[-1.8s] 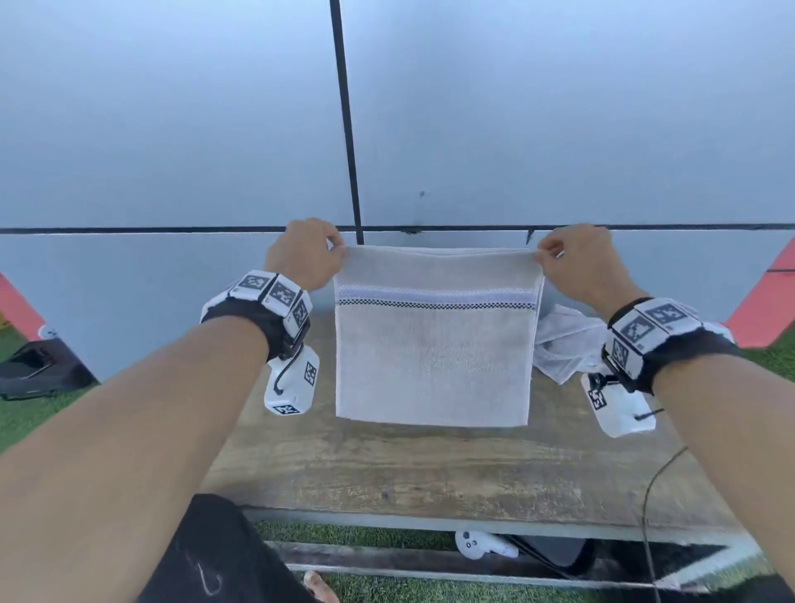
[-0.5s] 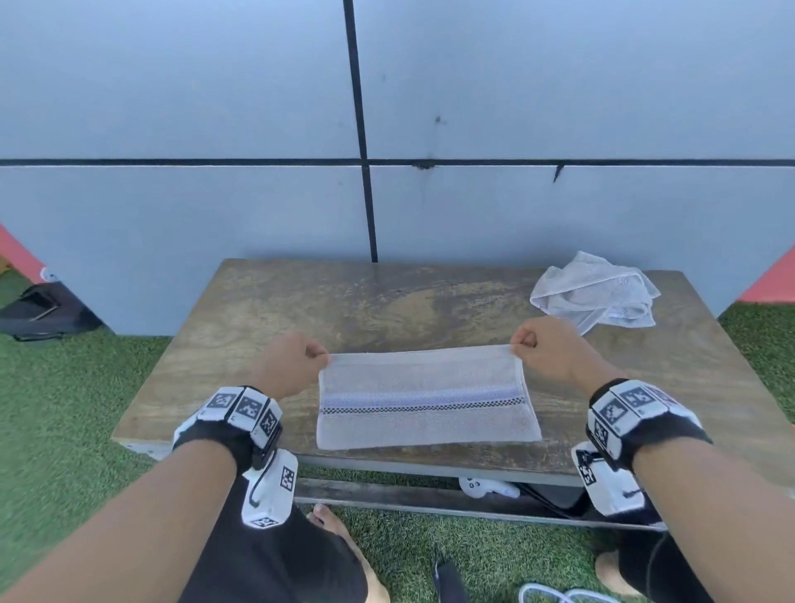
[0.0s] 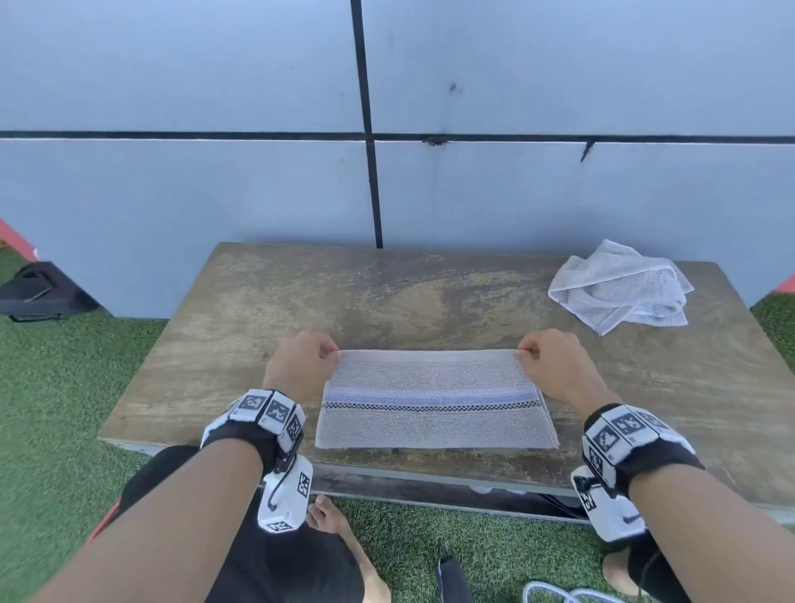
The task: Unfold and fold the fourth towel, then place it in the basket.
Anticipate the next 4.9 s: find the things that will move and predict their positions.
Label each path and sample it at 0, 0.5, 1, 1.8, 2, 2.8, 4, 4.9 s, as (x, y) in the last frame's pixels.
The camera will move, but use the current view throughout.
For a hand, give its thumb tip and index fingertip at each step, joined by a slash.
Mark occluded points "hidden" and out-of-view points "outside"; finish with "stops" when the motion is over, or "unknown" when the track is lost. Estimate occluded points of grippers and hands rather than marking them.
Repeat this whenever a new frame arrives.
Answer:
white towel with checkered stripe: (435, 398) (435, 396) (436, 396) (439, 424) (440, 411) (456, 359) stops
left hand: (338, 352)/(337, 357) (336, 344)/(337, 349) (340, 340)/(337, 348) (340, 374)/(330, 379) (339, 352)/(330, 356) (365, 381)/(346, 394) (448, 352)/(447, 321) (425, 355)/(414, 322)
right hand: (525, 351)/(521, 363) (528, 352)/(525, 363) (528, 351)/(523, 360) (536, 382)/(532, 382) (548, 370)/(539, 368) (560, 387)/(570, 406) (454, 353)/(461, 322) (481, 356)/(492, 325)

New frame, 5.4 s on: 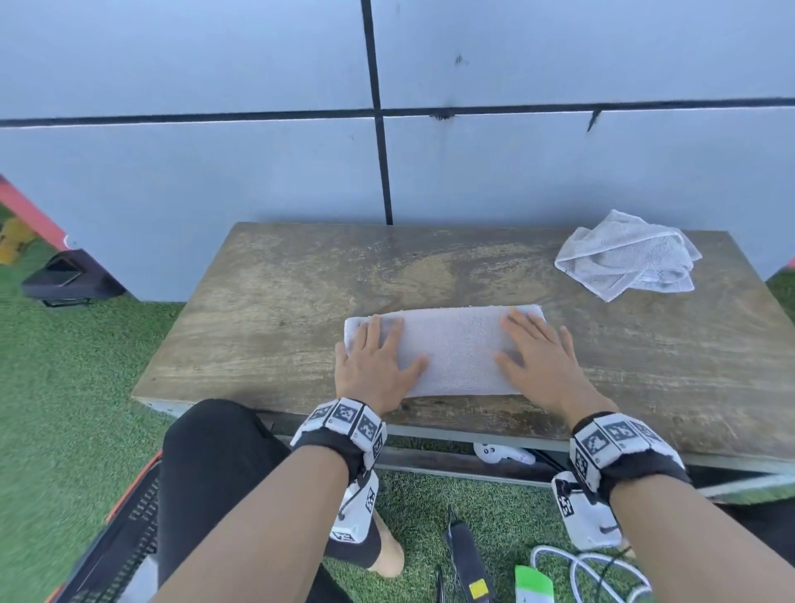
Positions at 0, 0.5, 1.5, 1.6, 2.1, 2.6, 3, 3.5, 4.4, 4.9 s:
white towel with checkered stripe: (450, 351) (467, 372) (475, 363) (476, 360) (481, 335) (471, 360) (487, 358) (484, 355) (485, 356) (465, 362)
left hand: (424, 354)/(398, 318) (403, 389)/(414, 384) (440, 393)/(438, 374) (434, 409)/(442, 371) (437, 343)/(437, 332) (442, 320)/(433, 344) (462, 329)/(444, 337) (447, 332)/(440, 316) (451, 328)/(441, 306) (422, 336)/(448, 309)
right hand: (500, 349)/(503, 318) (527, 385)/(517, 336) (507, 424)/(476, 387) (510, 416)/(483, 384) (518, 359)/(498, 356) (513, 355)/(516, 372) (524, 349)/(528, 373) (521, 353)/(523, 371) (531, 372)/(539, 357) (517, 381)/(495, 354)

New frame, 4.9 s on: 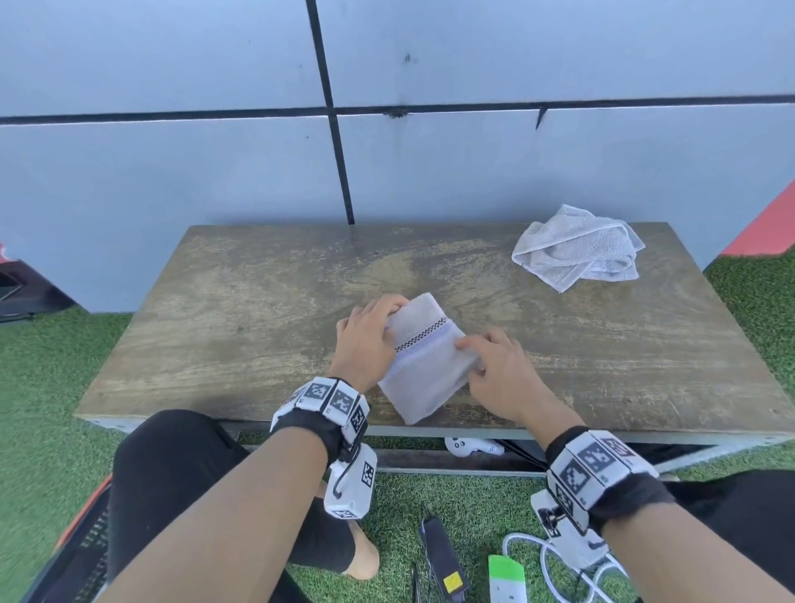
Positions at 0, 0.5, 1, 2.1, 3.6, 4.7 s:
white towel with checkered stripe: (426, 357) (417, 357) (415, 359) (394, 341) outside outside
left hand: (382, 333)/(407, 305) (408, 347)/(411, 340) (402, 346)/(406, 326) (378, 325)/(347, 314) outside outside
right hand: (476, 371)/(454, 347) (428, 353)/(429, 320) (428, 361)/(455, 320) (419, 338)/(430, 312) (112, 573)/(119, 542) outside

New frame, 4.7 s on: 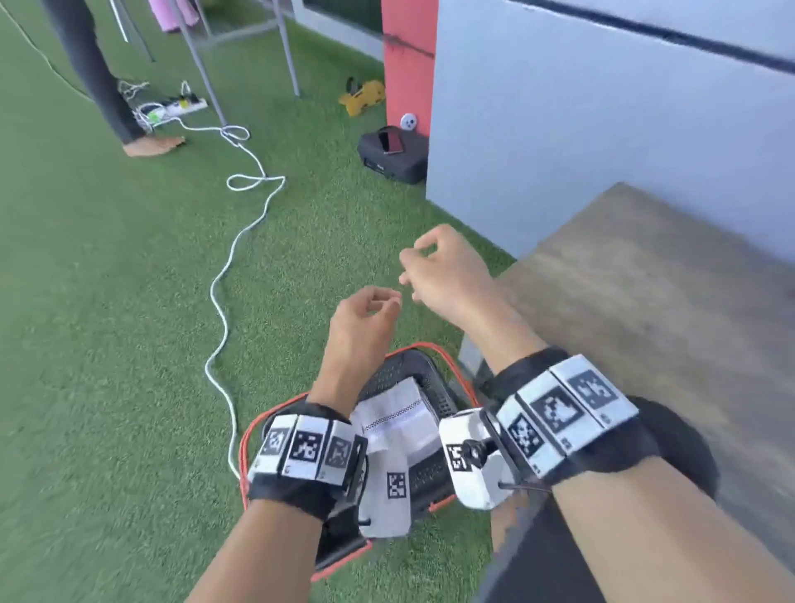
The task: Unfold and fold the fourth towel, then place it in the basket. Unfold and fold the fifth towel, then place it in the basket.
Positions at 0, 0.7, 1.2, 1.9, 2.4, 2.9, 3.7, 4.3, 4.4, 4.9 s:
left hand: (395, 298)/(403, 300) outside outside outside outside outside outside outside outside outside
right hand: (403, 250)/(410, 243) outside outside outside outside outside outside outside outside outside

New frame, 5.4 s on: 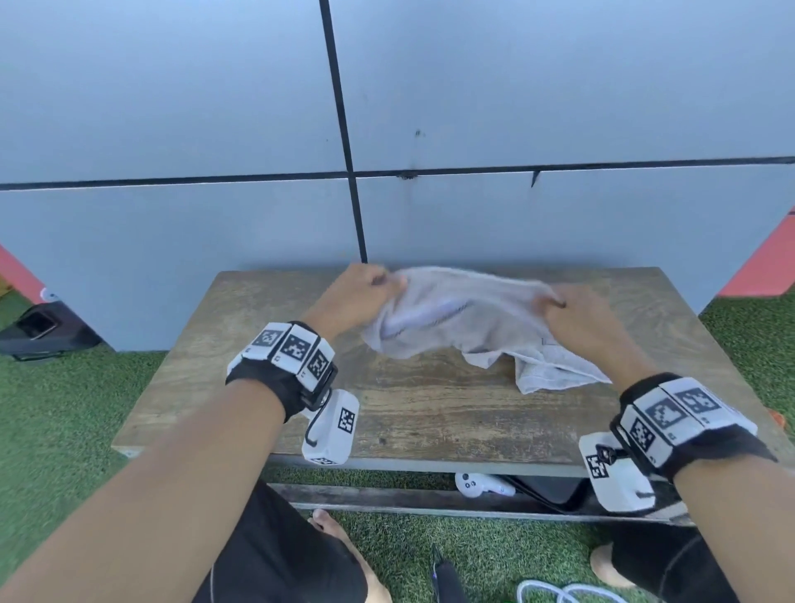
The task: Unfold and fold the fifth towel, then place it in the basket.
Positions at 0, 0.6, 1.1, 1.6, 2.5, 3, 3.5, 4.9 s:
white towel with checkered stripe: (478, 320) (489, 390) (452, 258) (433, 196) (432, 225) (432, 288) (441, 316) (429, 364)
left hand: (404, 279)/(389, 301) (468, 390)/(457, 390) (441, 239)/(430, 247) (377, 147)/(368, 176) (363, 208)/(356, 220) (357, 309)/(361, 310) (336, 294)/(295, 318) (356, 282)/(350, 289)
right hand: (547, 300)/(554, 320) (518, 364)/(517, 383) (478, 226)/(480, 242) (513, 154)/(495, 155) (515, 204)/(513, 222) (517, 310)/(509, 311) (553, 304)/(587, 335) (499, 280)/(505, 292)

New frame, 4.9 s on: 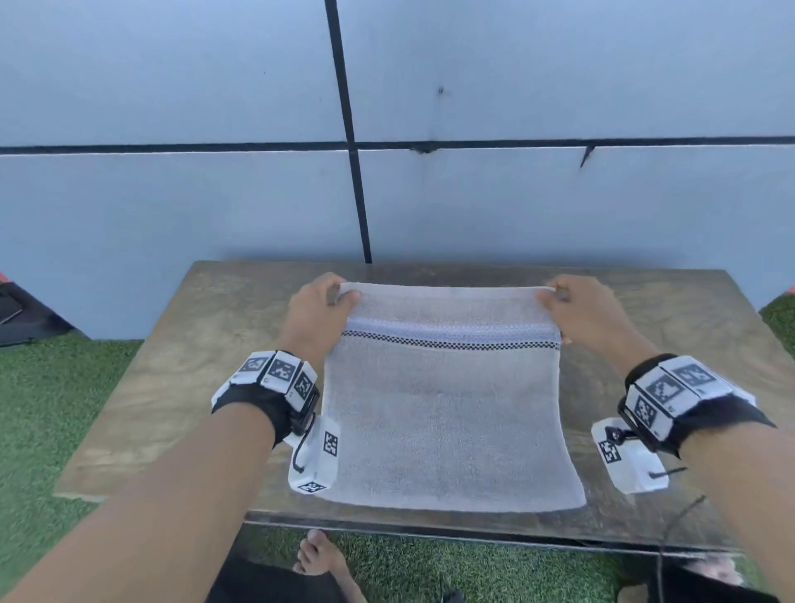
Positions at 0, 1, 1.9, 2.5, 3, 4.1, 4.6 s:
white towel with checkered stripe: (447, 395) (446, 402) (444, 406) (448, 395) (462, 399) (461, 433) (456, 409)
left hand: (358, 289)/(350, 298) (366, 311)/(358, 320) (363, 329)/(345, 345) (335, 292)/(336, 295) (333, 287)/(330, 282) (343, 480)/(340, 475) (349, 378)/(350, 378)
right hand: (538, 290)/(546, 306) (517, 317)/(529, 324) (512, 343)/(521, 347) (573, 301)/(567, 305) (626, 304)/(616, 285) (596, 488)/(597, 492) (568, 379)/(565, 378)

